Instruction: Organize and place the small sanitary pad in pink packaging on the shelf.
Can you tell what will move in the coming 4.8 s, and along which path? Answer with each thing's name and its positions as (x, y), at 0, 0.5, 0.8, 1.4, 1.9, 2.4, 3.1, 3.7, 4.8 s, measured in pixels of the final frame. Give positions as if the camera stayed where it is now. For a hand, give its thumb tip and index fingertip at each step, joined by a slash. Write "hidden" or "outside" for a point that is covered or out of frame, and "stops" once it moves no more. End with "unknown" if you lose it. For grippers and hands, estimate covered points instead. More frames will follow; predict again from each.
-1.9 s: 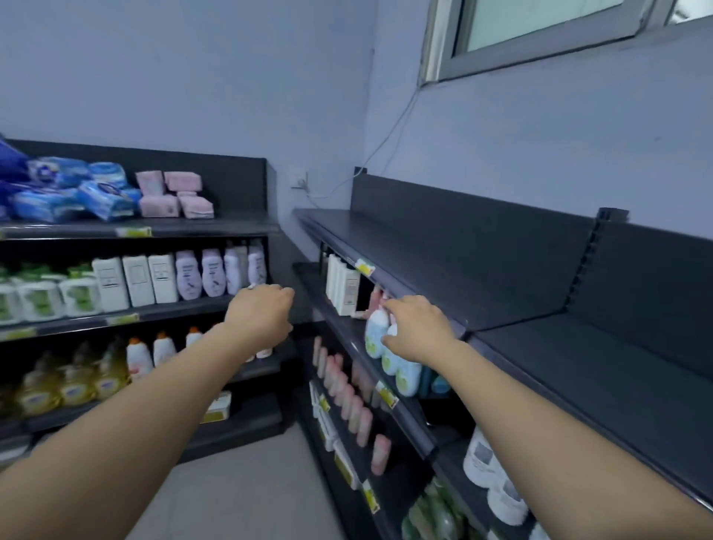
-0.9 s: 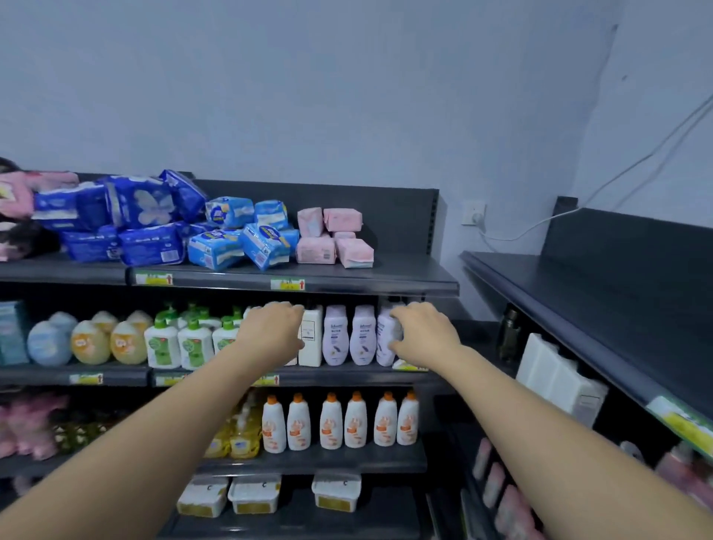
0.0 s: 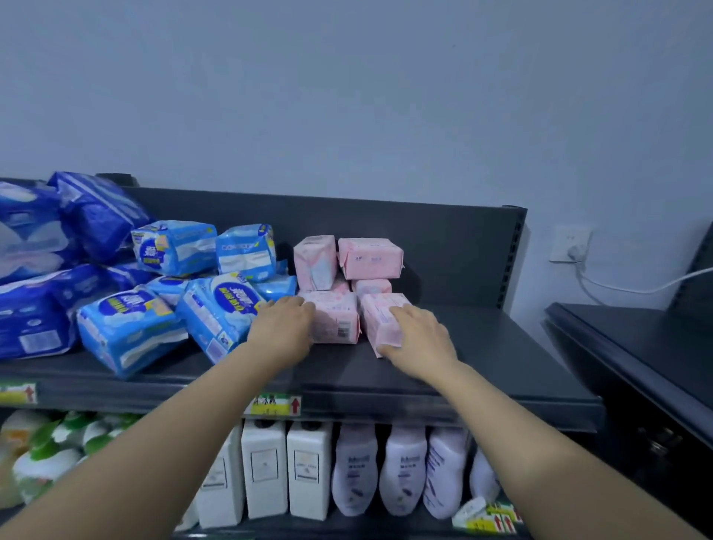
small pink sanitary pad pack: (332, 317) (343, 322) (342, 324) (352, 333) (366, 344) (387, 350) (509, 440) hidden hidden
small pink sanitary pad pack: (382, 318) (385, 308) (403, 320) (420, 307) (441, 316) (452, 338) (671, 418) hidden hidden
left hand: (310, 332)/(307, 315) (343, 297)/(325, 305) (347, 312)/(329, 283) (353, 326)/(318, 284) (368, 342)/(343, 314) (395, 353)/(356, 312) (498, 445)/(478, 375) unknown
right hand: (379, 343)/(392, 310) (385, 328)/(398, 304) (412, 304)/(411, 309) (420, 312)/(426, 315) (445, 320)/(445, 315) (455, 324)/(477, 311) (683, 430)/outside unknown

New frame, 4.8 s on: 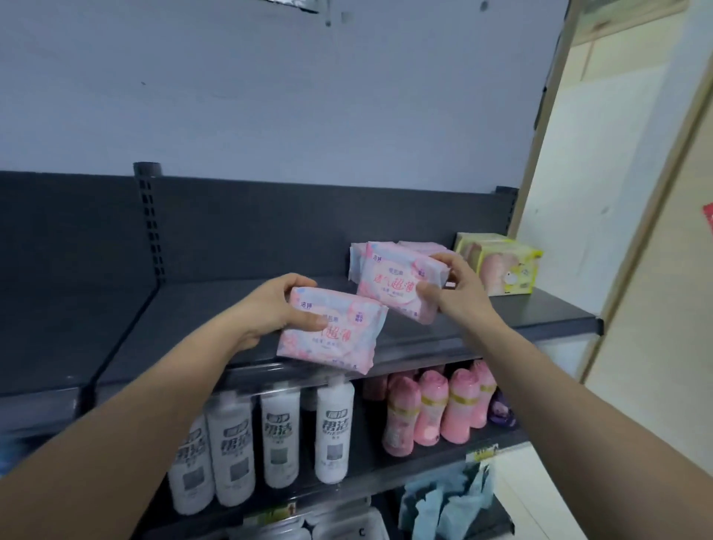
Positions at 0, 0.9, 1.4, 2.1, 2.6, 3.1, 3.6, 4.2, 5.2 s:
small pink sanitary pad pack: (332, 328) (398, 277) (424, 277) (430, 283) (430, 283) hidden hidden hidden hidden
small pink sanitary pad pack: (401, 281) (452, 278) (456, 277) (490, 275) (490, 275) hidden hidden hidden hidden
left hand: (325, 331)/(319, 292) (388, 289)/(372, 260) (417, 285)/(386, 255) (387, 298)/(362, 273) (277, 374)/(238, 347) unknown
right hand: (419, 286)/(425, 263) (467, 284)/(455, 264) (451, 282)/(453, 262) (433, 279)/(425, 254) (347, 334)/(326, 299) outside/(19, 482) unknown

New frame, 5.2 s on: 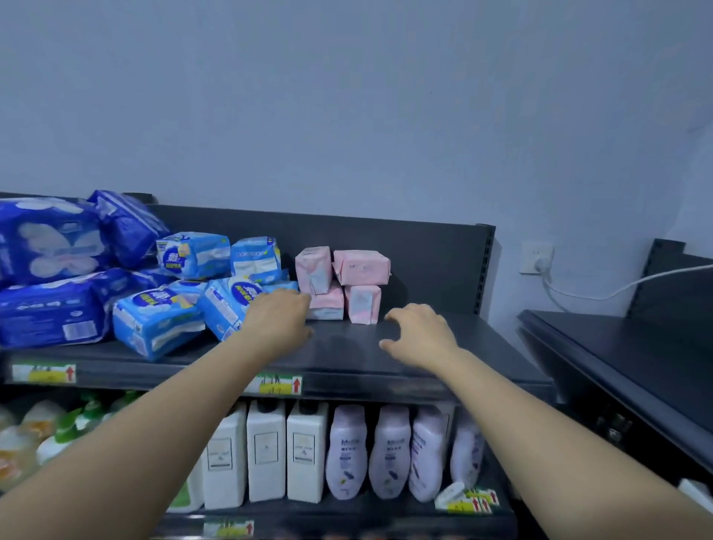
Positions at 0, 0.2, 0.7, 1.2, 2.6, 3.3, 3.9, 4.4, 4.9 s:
small pink sanitary pad pack: (313, 269) (313, 269) (319, 265) (323, 260) (334, 285) (347, 320) (363, 337) (425, 323) outside
small pink sanitary pad pack: (362, 267) (362, 267) (356, 262) (360, 250) (382, 293) (383, 306) (417, 296) (510, 320) outside
left hand: (314, 323)/(304, 302) (310, 291)/(299, 280) (314, 285)/(313, 257) (319, 264)/(313, 247) (330, 258)/(311, 281) (346, 321)/(329, 300) (365, 319)/(350, 321) (420, 328)/(416, 313) outside
right hand: (380, 340)/(387, 319) (362, 307)/(368, 293) (343, 282)/(350, 249) (357, 256)/(371, 247) (381, 270)/(388, 270) (387, 318)/(399, 295) (418, 310)/(433, 287) (512, 322)/(540, 300) outside

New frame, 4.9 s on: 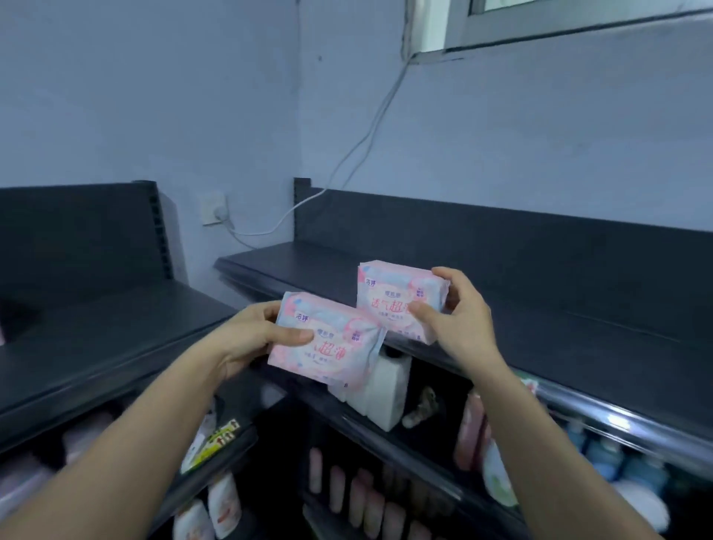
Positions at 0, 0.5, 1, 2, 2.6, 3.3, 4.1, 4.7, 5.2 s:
small pink sanitary pad pack: (328, 340) outside outside outside outside outside outside hidden hidden
small pink sanitary pad pack: (400, 301) outside outside outside outside outside outside hidden hidden
left hand: (314, 350)/(320, 324) outside/(654, 382) outside outside outside outside outside outside outside
right hand: (411, 308)/(427, 274) outside outside outside outside outside outside (619, 522)/(573, 456) (287, 500)/(269, 455)

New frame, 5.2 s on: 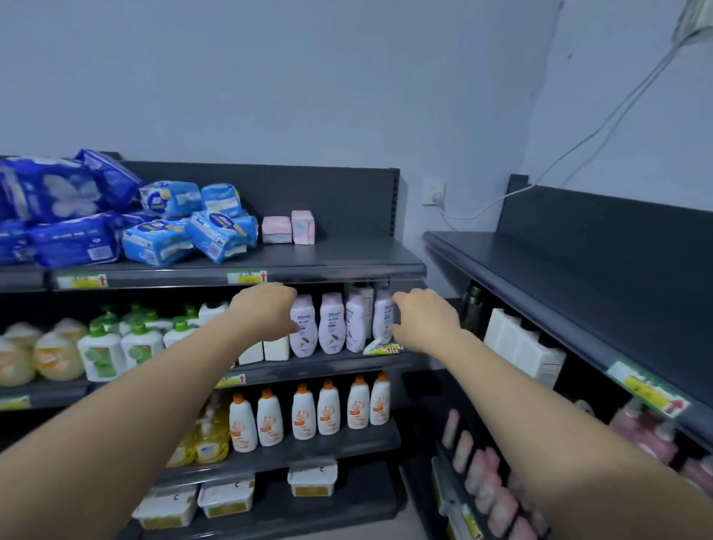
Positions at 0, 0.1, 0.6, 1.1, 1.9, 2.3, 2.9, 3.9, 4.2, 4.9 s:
small pink sanitary pad pack: (276, 229) (276, 229) (276, 229) (276, 229) (282, 225) (287, 214) (304, 230) (349, 260) (384, 297) outside
small pink sanitary pad pack: (303, 227) (303, 227) (303, 227) (303, 227) (302, 223) (320, 219) (336, 215) (408, 256) (455, 297) hidden
left hand: (299, 322)/(289, 298) (293, 312)/(281, 296) (289, 261)/(281, 248) (286, 247)/(277, 239) (282, 239)/(277, 224) (286, 208)/(277, 198) (303, 226)/(292, 220) (345, 263)/(331, 245) (382, 300)/(373, 280) outside
right hand: (396, 320)/(396, 303) (380, 308)/(379, 293) (337, 258)/(341, 247) (316, 245)/(321, 238) (298, 226)/(305, 218) (324, 217)/(332, 212) (342, 213)/(345, 211) (418, 259)/(435, 249) (469, 299)/(491, 289) unknown

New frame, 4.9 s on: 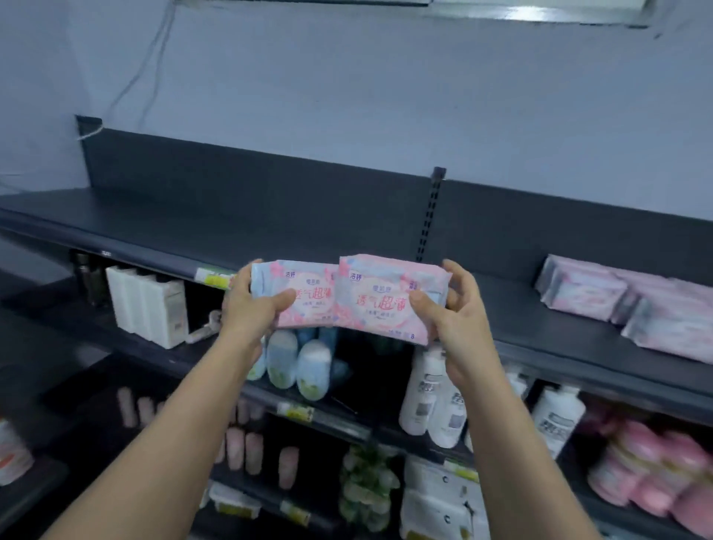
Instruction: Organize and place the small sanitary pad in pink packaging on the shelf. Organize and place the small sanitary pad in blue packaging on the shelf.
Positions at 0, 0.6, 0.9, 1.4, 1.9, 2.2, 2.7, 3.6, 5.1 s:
small pink sanitary pad pack: (296, 293) (540, 283) (577, 283) (620, 288) (634, 289) (656, 291) (656, 291) hidden hidden
small pink sanitary pad pack: (390, 297) (639, 321) (638, 321) (627, 326) (628, 325) (630, 326) (631, 323) hidden hidden
left hand: (293, 294)/(272, 263) (520, 283)/(503, 258) (561, 287)/(550, 263) (588, 301)/(584, 280) (577, 306)/(584, 285) (591, 339)/(602, 308) (567, 329)/(549, 288) (170, 505)/(137, 453) unknown
right hand: (412, 295)/(434, 264) (655, 317)/(670, 290) (660, 324)/(667, 296) (647, 334)/(651, 306) (642, 328)/(650, 302) (647, 329)/(653, 300) (634, 328)/(640, 290) (319, 427)/(304, 374) outside

